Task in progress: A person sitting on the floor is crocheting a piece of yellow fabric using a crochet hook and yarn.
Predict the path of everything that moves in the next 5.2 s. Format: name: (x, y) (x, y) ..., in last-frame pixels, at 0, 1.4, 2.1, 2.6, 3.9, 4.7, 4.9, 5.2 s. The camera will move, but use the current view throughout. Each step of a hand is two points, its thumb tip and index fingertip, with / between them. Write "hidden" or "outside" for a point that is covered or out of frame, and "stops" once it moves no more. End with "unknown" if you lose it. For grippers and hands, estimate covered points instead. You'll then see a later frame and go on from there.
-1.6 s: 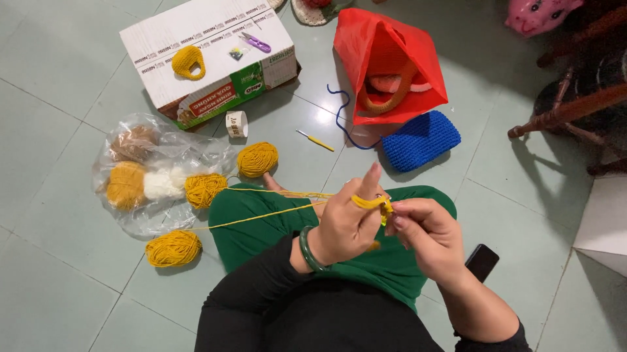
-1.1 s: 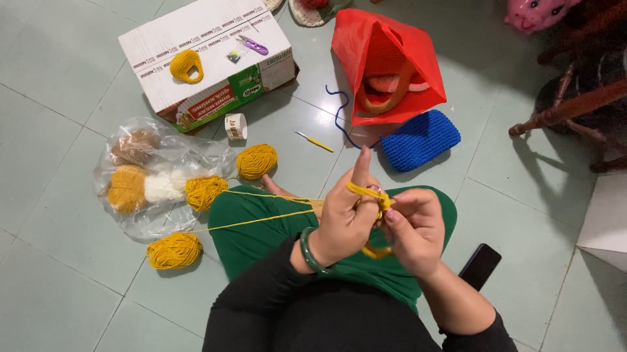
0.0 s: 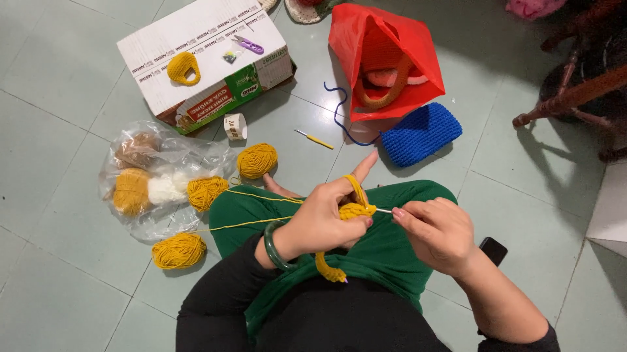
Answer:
yellow crocheted strip: (355, 212) (362, 211) (357, 212) (354, 210) (375, 188) (360, 203) (367, 209) (372, 203)
pink-handled crochet hook: (388, 211) (376, 203) (377, 207) (370, 205) hidden (400, 209) (388, 208) (394, 207)
left hand: (363, 223)/(374, 164) (369, 226)/(361, 211) (359, 219)/(360, 210) (359, 214)/(358, 206) (375, 184)/(382, 162) (361, 205)/(358, 202) (363, 210)/(362, 207) (376, 213)/(370, 208)
right hand: (404, 213)/(392, 210) (389, 206)/(374, 194) (396, 214)/(380, 204) (403, 211)/(373, 200) (391, 202)/(377, 183) (408, 211)/(383, 200) (410, 217)/(387, 207) (407, 214)/(388, 198)

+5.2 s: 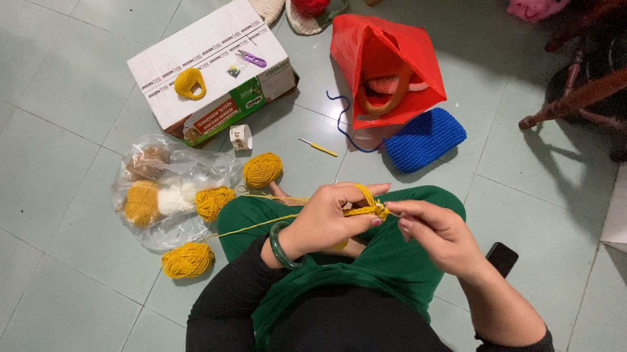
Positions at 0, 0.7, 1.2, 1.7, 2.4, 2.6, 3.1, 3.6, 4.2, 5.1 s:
yellow crocheted strip: (370, 211) (371, 217) (370, 211) (359, 218) (356, 231) (367, 223) (367, 223) (356, 221) (367, 187) (362, 195)
pink-handled crochet hook: (394, 214) (387, 221) (388, 203) (389, 215) (396, 235) (392, 219) (390, 214) (400, 221) (401, 215) (402, 205)
left hand: (375, 221)/(369, 216) (375, 228)/(375, 217) (373, 215)/(370, 210) (363, 224)/(367, 215) (356, 237)/(365, 236) (371, 229)/(367, 227) (371, 226)/(371, 222) (360, 224)/(359, 223) (368, 183)/(372, 159) (362, 197)/(369, 184)
right hand: (407, 221)/(387, 206) (398, 223)/(372, 207) (393, 214)/(394, 200) (397, 219)/(389, 210) (412, 237)/(402, 236) (404, 225)/(387, 209) (403, 221)/(390, 209) (413, 216)/(379, 215) (397, 204)/(373, 183) (412, 208)/(385, 194)

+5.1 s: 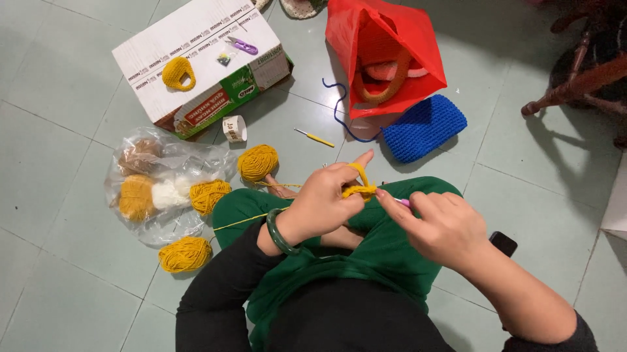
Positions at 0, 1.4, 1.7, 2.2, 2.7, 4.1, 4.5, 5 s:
yellow crocheted strip: (359, 192) (363, 196) (354, 201) (347, 218) (371, 201) (351, 215) (355, 208) (351, 212)
pink-handled crochet hook: (400, 201) (386, 189) (386, 199) (387, 222) (394, 191) (389, 180) (394, 172) (390, 187)
left hand: (359, 193)/(366, 180) (372, 199)/(370, 188) (364, 211)/(363, 194) (350, 225)/(355, 219) (374, 210)/(369, 197) (351, 223)/(364, 193) (353, 212)/(367, 186) (348, 212)/(358, 199)
right hand: (410, 204)/(382, 190) (393, 198)/(395, 182) (395, 201)/(387, 193) (402, 219)/(393, 219) (383, 206)/(387, 195) (385, 202)/(388, 196) (387, 196)/(394, 189) (381, 208)/(374, 187)

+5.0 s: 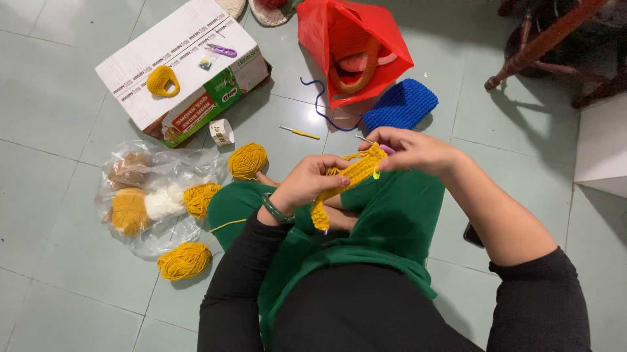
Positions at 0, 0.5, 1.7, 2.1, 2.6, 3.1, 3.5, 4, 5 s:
yellow crocheted strip: (347, 179) (356, 221) (348, 122) (341, 135) (314, 181) (296, 219) (324, 217) (331, 196) (311, 182)
pink-handled crochet hook: (381, 147) (394, 201) (396, 108) (385, 110) (332, 154) (319, 195) (353, 200) (350, 186) (332, 176)
left hand: (344, 181)/(352, 168) (351, 223)/(361, 219) (302, 108)/(302, 120) (300, 139)/(298, 147) (176, 194)/(180, 205) (282, 200)/(288, 194) (303, 212)/(311, 209) (335, 198)/(327, 170) (320, 181)/(317, 166)
right hand: (376, 166)/(366, 151) (391, 226)/(393, 218) (382, 123)/(382, 116) (380, 125)/(377, 118) (328, 167)/(323, 163) (313, 215)/(308, 209) (345, 218)/(335, 206) (354, 192)/(351, 170) (358, 182)/(331, 175)

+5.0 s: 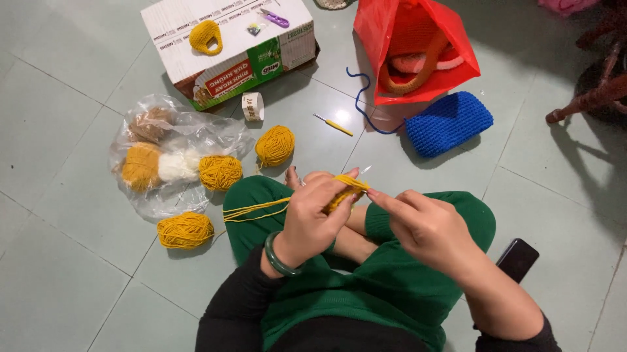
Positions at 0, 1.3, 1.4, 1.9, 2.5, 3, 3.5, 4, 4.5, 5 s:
yellow crocheted strip: (348, 195) (362, 203) (363, 203) (364, 200) (352, 208) (369, 219) (363, 221) (361, 198) (368, 201) (368, 204)
pink-handled crochet hook: (370, 192) (395, 208) (395, 209) (387, 198) (385, 209) (395, 223) (378, 221) (381, 207) (384, 193) (384, 207)
left hand: (357, 194)/(359, 178) (372, 213)/(375, 193) (373, 215)/(376, 193) (373, 204)/(375, 187) (356, 214)/(367, 194) (373, 228)/(377, 221) (363, 220)/(374, 211) (367, 205)/(371, 191) (375, 204)/(368, 170) (370, 207)/(378, 196)
right hand: (399, 204)/(371, 191) (407, 213)/(386, 195) (406, 213)/(387, 189) (394, 202)/(393, 185) (397, 216)/(390, 206) (405, 225)/(388, 204) (408, 228)/(383, 222) (403, 215)/(379, 198) (388, 200)/(381, 191) (409, 218)/(388, 205)

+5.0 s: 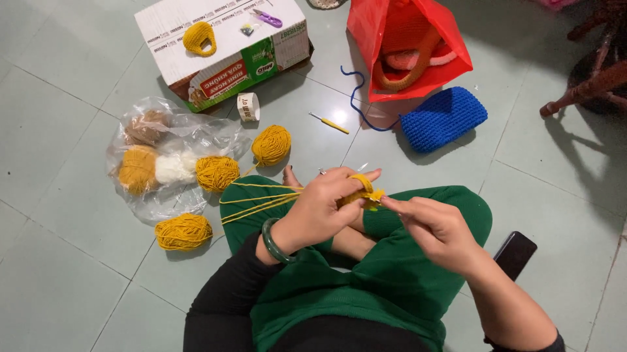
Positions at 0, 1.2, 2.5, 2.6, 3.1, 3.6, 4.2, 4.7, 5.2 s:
yellow crocheted strip: (363, 198) (355, 207) (353, 209) (353, 209) (356, 212) (356, 220) (352, 202) (349, 200) (345, 200)
pink-handled crochet hook: (380, 201) (385, 202) (384, 211) (387, 215) (384, 216) (391, 229) (389, 212) (390, 213) (381, 211)
left hand: (365, 202)/(373, 190) (359, 209)/(361, 197) (355, 212)/(361, 206) (356, 211)/(361, 203) (363, 218)/(364, 213) (362, 223)/(365, 219) (359, 202)/(355, 198) stops
right hand: (405, 212)/(384, 199) (398, 206)/(385, 196) (403, 218)/(383, 201) (400, 221)/(379, 197) (405, 228)/(375, 204) (405, 230)/(379, 198) (393, 225)/(396, 189) (394, 223)/(401, 191) (392, 231)/(389, 215)

